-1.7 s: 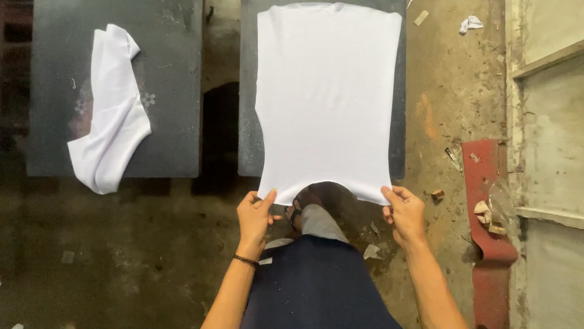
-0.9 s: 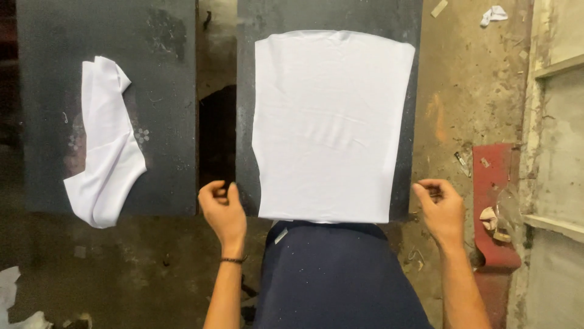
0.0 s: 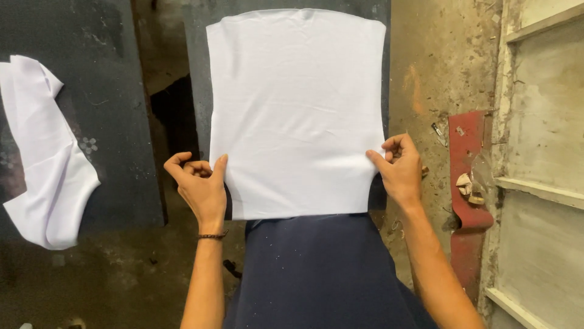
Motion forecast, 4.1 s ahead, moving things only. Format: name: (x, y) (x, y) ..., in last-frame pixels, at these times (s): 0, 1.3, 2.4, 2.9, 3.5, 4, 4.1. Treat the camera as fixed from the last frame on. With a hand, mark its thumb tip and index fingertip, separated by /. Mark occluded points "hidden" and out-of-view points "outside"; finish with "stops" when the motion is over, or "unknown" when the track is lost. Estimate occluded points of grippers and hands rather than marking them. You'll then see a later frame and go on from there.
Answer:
white shirt fabric panel: (297, 119) (315, 119) stops
white shirt fabric panel: (46, 154) (46, 154) (20, 167) (39, 173) (33, 189) (36, 219) outside
left hand: (222, 158)/(188, 155) (198, 236)/(193, 228) outside outside outside outside outside
right hand: (370, 152)/(384, 149) (325, 226)/(329, 214) (48, 222)/(71, 222) (10, 254)/(11, 260) (60, 240)/(83, 232) (24, 324)/(32, 325) outside

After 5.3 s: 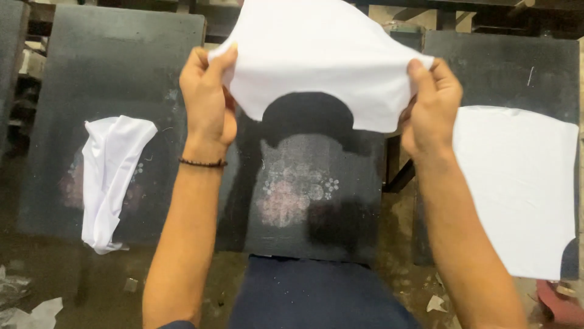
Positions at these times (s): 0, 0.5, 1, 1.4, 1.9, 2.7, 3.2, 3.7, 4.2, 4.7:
white shirt fabric panel: (315, 46) (312, 91) (311, 111) (308, 138) (306, 172) (306, 164) (306, 164) (310, 171) stops
white shirt fabric panel: (111, 174) (111, 174) (111, 174) (111, 174) (111, 174) (111, 174) (111, 174) (111, 174) (111, 174) (120, 157)
left hand: (233, 49)/(213, 70) (263, 137)/(254, 145) (259, 180)/(253, 182) (251, 228)/(247, 231) (247, 266)/(243, 269) (248, 189)/(233, 189) (245, 188)/(233, 191) (227, 242)/(202, 235) (163, 285)/(154, 279) (86, 235)/(79, 237)
right hand: (414, 63)/(412, 70) (337, 140)/(342, 140) (354, 189)/(357, 189) (358, 233)/(358, 232) (357, 268)/(357, 267) (352, 194)/(364, 199) (363, 195)/(375, 195) (371, 249)/(404, 238) (301, 281)/(308, 268) (79, 254)/(107, 248)

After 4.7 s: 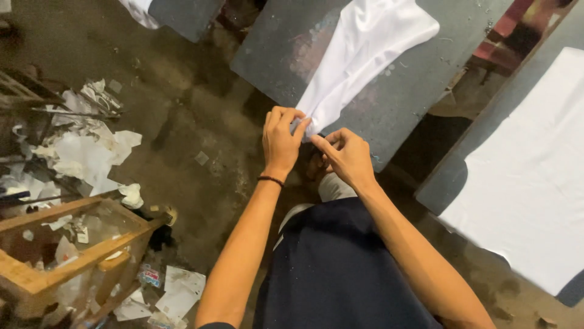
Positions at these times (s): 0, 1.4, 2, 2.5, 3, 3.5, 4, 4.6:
white shirt fabric panel: (360, 50) (328, 96) (388, 3) outside outside outside outside (359, 47)
left hand: (309, 121)/(302, 118) (239, 98)/(235, 96) outside outside outside outside/(322, 3) (298, 14)/(293, 23) (257, 85)/(250, 90)
right hand: (310, 140)/(324, 146) (309, 158)/(301, 165) outside outside outside (408, 46)/(418, 54) (405, 89)/(401, 97) (361, 149)/(359, 157)

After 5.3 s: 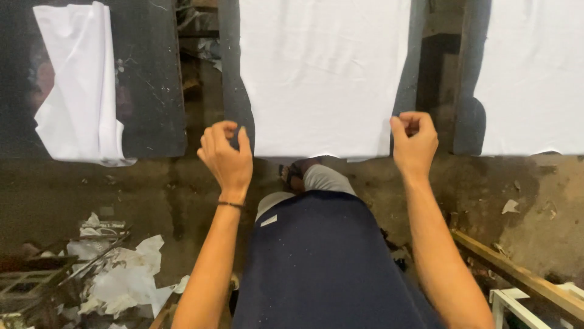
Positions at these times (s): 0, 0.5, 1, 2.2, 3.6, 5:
white shirt fabric panel: (324, 69) (324, 50) (327, 47) (333, 61) (295, 70) (295, 70)
white shirt fabric panel: (80, 87) (80, 87) (80, 87) (80, 87) (74, 135) outside
left hand: (242, 131)/(235, 130) (256, 82)/(247, 87) (229, 93)/(207, 89) outside (3, 179)/(28, 185) outside
right hand: (394, 119)/(404, 119) (397, 90)/(403, 91) (432, 89)/(448, 86) (456, 121)/(465, 119) (93, 183)/(104, 179) outside

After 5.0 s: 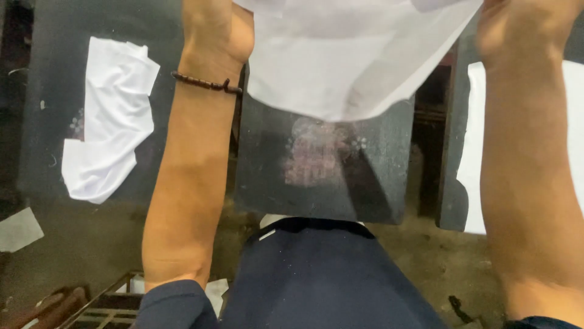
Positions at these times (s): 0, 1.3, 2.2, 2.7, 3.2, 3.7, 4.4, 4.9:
white shirt fabric panel: (347, 46) (326, 64) (322, 148) (322, 153) (323, 133) stops
white shirt fabric panel: (111, 119) (111, 119) (111, 119) (111, 119) (111, 119) (111, 119) (156, 112) (171, 119)
left hand: outside (275, 113)/(269, 119) (262, 215)/(259, 215) (248, 227)/(235, 221) (230, 179)/(219, 175) (222, 233)/(211, 233) (60, 167)/(47, 158) outside/(1, 187)
right hand: outside (372, 125)/(381, 123) (375, 226)/(376, 231) (384, 234)/(394, 233) (382, 168)/(392, 170) (412, 170)/(425, 166) (257, 164)/(260, 164) (77, 236)/(83, 232)

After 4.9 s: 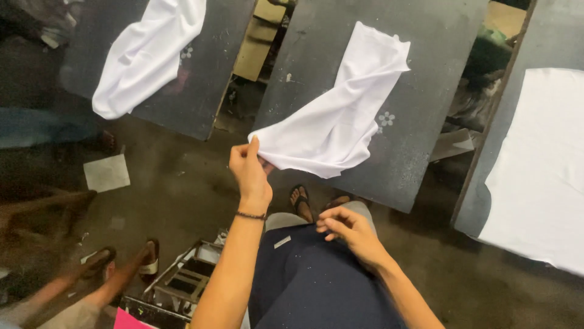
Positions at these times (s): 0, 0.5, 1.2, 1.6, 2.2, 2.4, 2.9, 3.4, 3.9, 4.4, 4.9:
white shirt fabric panel: (342, 110) (339, 114) (330, 134) (321, 149) (396, 12) outside outside (388, 21) (367, 81) (357, 110) (358, 101)
left hand: (255, 139)/(252, 150) (238, 151)/(237, 167) (241, 165)/(249, 184) (228, 164)/(224, 184) outside outside outside (315, 60)/(308, 65) (287, 135)/(281, 139) (273, 169)/(269, 172) (260, 145)/(253, 143)
right hand: (327, 219)/(321, 215) (357, 155)/(344, 145) (322, 181)/(329, 189) (357, 210)/(347, 200) outside outside outside (426, 109)/(423, 111) (396, 179)/(394, 182) (382, 213)/(379, 215) (406, 184)/(411, 188)

